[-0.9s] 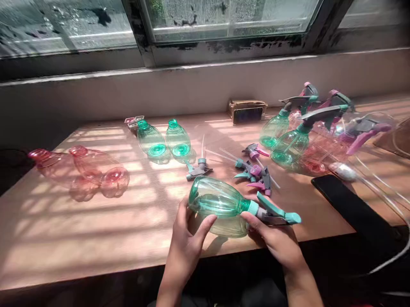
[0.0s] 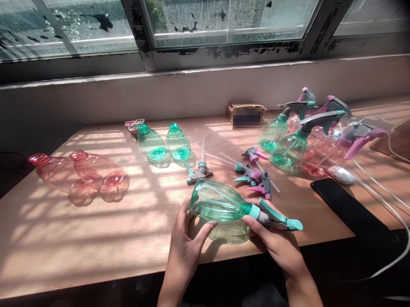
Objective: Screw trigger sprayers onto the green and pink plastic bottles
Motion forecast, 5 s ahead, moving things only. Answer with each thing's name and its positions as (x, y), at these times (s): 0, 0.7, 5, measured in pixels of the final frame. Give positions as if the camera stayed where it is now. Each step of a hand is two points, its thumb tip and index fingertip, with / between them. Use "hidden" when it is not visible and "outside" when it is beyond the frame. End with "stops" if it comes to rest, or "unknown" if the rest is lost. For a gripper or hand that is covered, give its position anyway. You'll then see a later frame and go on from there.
teal and grey trigger sprayer: (275, 218) (265, 221) (270, 222)

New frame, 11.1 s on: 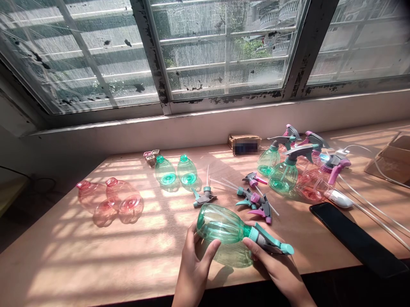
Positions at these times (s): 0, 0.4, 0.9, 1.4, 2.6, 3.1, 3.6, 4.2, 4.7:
teal and grey trigger sprayer: (269, 240) (269, 240) (269, 240) (268, 240) (274, 240) (275, 241) (270, 245) (276, 243) (280, 246)
right hand: (245, 236)/(242, 231) (244, 237)/(242, 231) (245, 236)/(244, 224) (245, 237)/(241, 233) (247, 239)/(245, 247) (247, 240)/(247, 248) (244, 243)/(245, 246) (249, 242)/(250, 250) unknown

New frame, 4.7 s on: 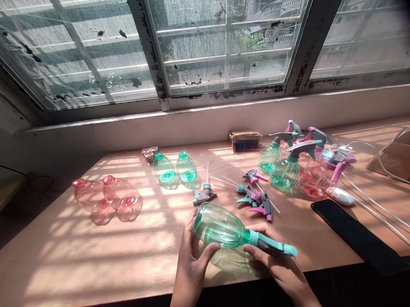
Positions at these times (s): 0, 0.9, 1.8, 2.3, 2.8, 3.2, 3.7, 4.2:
green plastic bottle: (220, 227) (227, 240) (265, 242) (284, 241) (290, 233) (294, 228) (284, 204) (282, 205)
teal and grey trigger sprayer: (281, 244) (287, 248) (338, 220) (319, 207) (318, 208) (318, 209) (304, 183) (301, 190)
left hand: (213, 239)/(200, 216) (221, 252)/(204, 215) (249, 246)/(242, 223) (305, 265)/(268, 220) unknown

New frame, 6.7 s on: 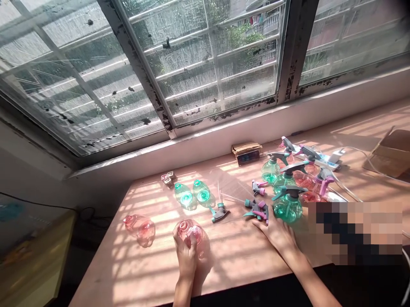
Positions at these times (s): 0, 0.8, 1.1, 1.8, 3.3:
pink plastic bottle: (191, 236) (232, 235) (241, 234) (247, 239) (282, 259)
pink and grey trigger sprayer: (263, 213) (288, 259) (339, 275) (291, 261) (325, 291)
left hand: (189, 233)/(180, 224) (234, 241)/(226, 224) (235, 238)/(240, 226) (245, 243)/(251, 231) (282, 275)/(284, 249)
right hand: (258, 217)/(267, 205) (289, 263)/(280, 253) (341, 288)/(331, 273) (294, 272)/(286, 255) (300, 277)/(301, 270)

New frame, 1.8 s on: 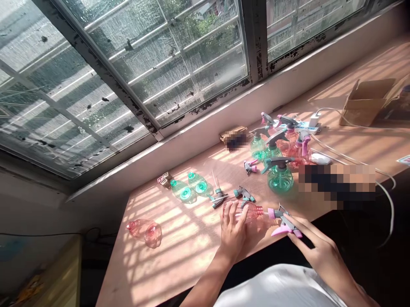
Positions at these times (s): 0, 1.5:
pink plastic bottle: (247, 215) (278, 223)
pink and grey trigger sprayer: (285, 222) (318, 238)
left hand: (246, 220)/(248, 206) (282, 237)/(277, 213)
right hand: (291, 231)/(282, 218) (297, 234)/(298, 228)

